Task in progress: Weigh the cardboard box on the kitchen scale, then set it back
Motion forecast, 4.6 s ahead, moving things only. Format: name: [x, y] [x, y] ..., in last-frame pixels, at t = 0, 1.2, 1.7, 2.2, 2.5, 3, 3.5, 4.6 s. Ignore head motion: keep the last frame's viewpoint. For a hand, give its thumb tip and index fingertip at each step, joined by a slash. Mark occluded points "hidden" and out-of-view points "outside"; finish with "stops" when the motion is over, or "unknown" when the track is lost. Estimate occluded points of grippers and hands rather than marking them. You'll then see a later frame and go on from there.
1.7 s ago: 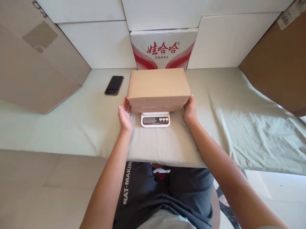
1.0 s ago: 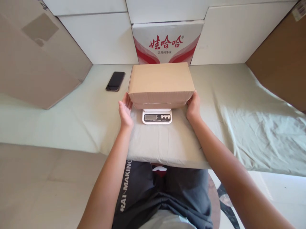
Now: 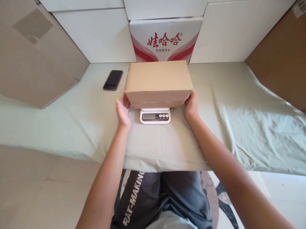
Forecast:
small brown cardboard box: [158, 83] [161, 83] [156, 60] [157, 70] [157, 70] [157, 70] [154, 67] [160, 84]
left hand: [113, 101]/[129, 91] [124, 99]/[137, 91] [124, 70]/[135, 70] [116, 74]/[121, 72] [118, 76]/[124, 71] [127, 74]/[137, 72] [123, 71]/[135, 70] [124, 103]/[134, 92]
right hand: [193, 88]/[183, 90] [189, 94]/[186, 83] [177, 68]/[179, 56] [194, 67]/[201, 59] [206, 71]/[205, 68] [180, 76]/[179, 70] [172, 76]/[174, 63] [177, 99]/[184, 80]

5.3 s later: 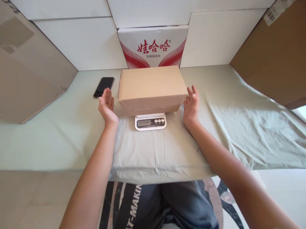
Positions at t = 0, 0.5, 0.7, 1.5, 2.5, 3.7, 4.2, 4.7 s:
small brown cardboard box: [152, 90] [152, 90] [152, 90] [152, 90] [152, 90] [153, 90] [147, 61] [148, 75]
left hand: [100, 95]/[109, 88] [103, 95]/[116, 87] [104, 96]/[116, 88] [106, 97]/[117, 88] [108, 96]/[121, 89] [107, 105]/[121, 97] [105, 77]/[123, 73] [119, 80]/[131, 82]
right hand: [193, 94]/[192, 84] [193, 93]/[188, 86] [193, 93]/[188, 86] [193, 92]/[186, 88] [190, 90]/[182, 89] [189, 96]/[180, 87] [176, 72]/[175, 60] [168, 74]/[166, 70]

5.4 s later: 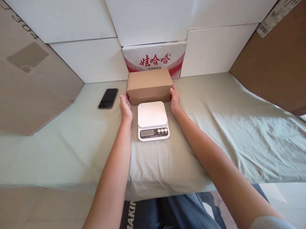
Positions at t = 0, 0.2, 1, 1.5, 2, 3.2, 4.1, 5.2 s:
small brown cardboard box: [150, 86] [149, 86] [151, 87] [153, 100] stops
left hand: [117, 94]/[127, 91] [120, 94]/[129, 91] [113, 107]/[124, 95] [117, 127]/[127, 112] [117, 126]/[126, 111] [92, 128]/[110, 110] [100, 126]/[114, 109] [108, 126]/[121, 110]
right hand: [171, 88]/[168, 83] [166, 88]/[165, 83] [173, 100]/[173, 85] [177, 113]/[176, 97] [177, 114]/[177, 98] [199, 102]/[197, 94] [192, 104]/[188, 95] [187, 108]/[182, 96]

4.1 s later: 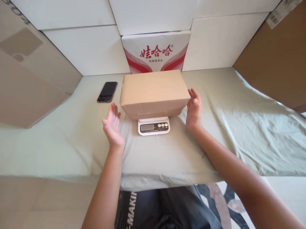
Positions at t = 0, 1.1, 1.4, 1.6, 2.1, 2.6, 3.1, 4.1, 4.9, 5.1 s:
small brown cardboard box: [154, 94] [154, 95] [154, 94] [155, 81] [152, 77] [151, 79] [151, 79] [154, 79] [154, 93] [154, 93]
left hand: [100, 119]/[113, 102] [108, 119]/[121, 103] [115, 118]/[127, 104] [109, 105]/[125, 91] [125, 83]/[135, 83] [116, 84]/[124, 84] [113, 86]/[120, 85] [111, 103]/[124, 91] [85, 111]/[101, 95] [85, 102]/[102, 92]
right hand: [195, 98]/[190, 89] [189, 102]/[184, 89] [185, 104]/[178, 91] [190, 94]/[183, 78] [171, 80]/[170, 73] [177, 78]/[178, 73] [181, 79]/[181, 76] [174, 95]/[181, 73] [212, 91]/[216, 78] [215, 90]/[218, 80]

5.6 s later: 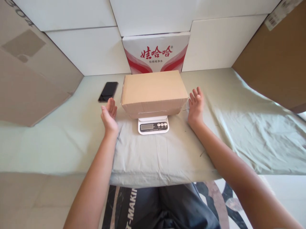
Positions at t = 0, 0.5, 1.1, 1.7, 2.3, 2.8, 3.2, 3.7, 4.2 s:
small brown cardboard box: [154, 94] [154, 94] [154, 94] [154, 94] [154, 94] [153, 72] [152, 81] [152, 80] [151, 72]
left hand: [99, 105]/[112, 97] [100, 105]/[113, 97] [105, 105]/[116, 97] [109, 108]/[120, 100] [117, 110]/[129, 106] unknown
right hand: [198, 95]/[197, 86] [196, 94]/[192, 88] [192, 96]/[186, 90] [189, 97]/[183, 90] [183, 102]/[179, 89] [172, 78]/[174, 67] [168, 83]/[169, 75] [173, 83]/[171, 78] [169, 82]/[171, 70]

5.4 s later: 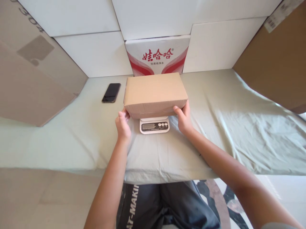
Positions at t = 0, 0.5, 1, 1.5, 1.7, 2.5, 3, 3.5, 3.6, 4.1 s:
small brown cardboard box: [155, 95] [155, 96] [154, 96] [154, 96] [154, 96] [157, 89] [152, 81] stops
left hand: [117, 112]/[130, 104] [116, 112]/[127, 104] [106, 111]/[118, 100] [105, 111]/[118, 100] [108, 110]/[119, 100] [119, 104]/[131, 99] [126, 85]/[135, 87] [122, 88]/[131, 87] [118, 88]/[127, 87] [119, 88]/[127, 86]
right hand: [173, 106]/[177, 90] [179, 106]/[184, 88] [193, 97]/[192, 90] [193, 97]/[192, 91] [193, 97]/[191, 91] [185, 96]/[182, 83] [168, 82]/[170, 73] [171, 83]/[173, 75] [175, 82]/[178, 75] [174, 83]/[176, 78]

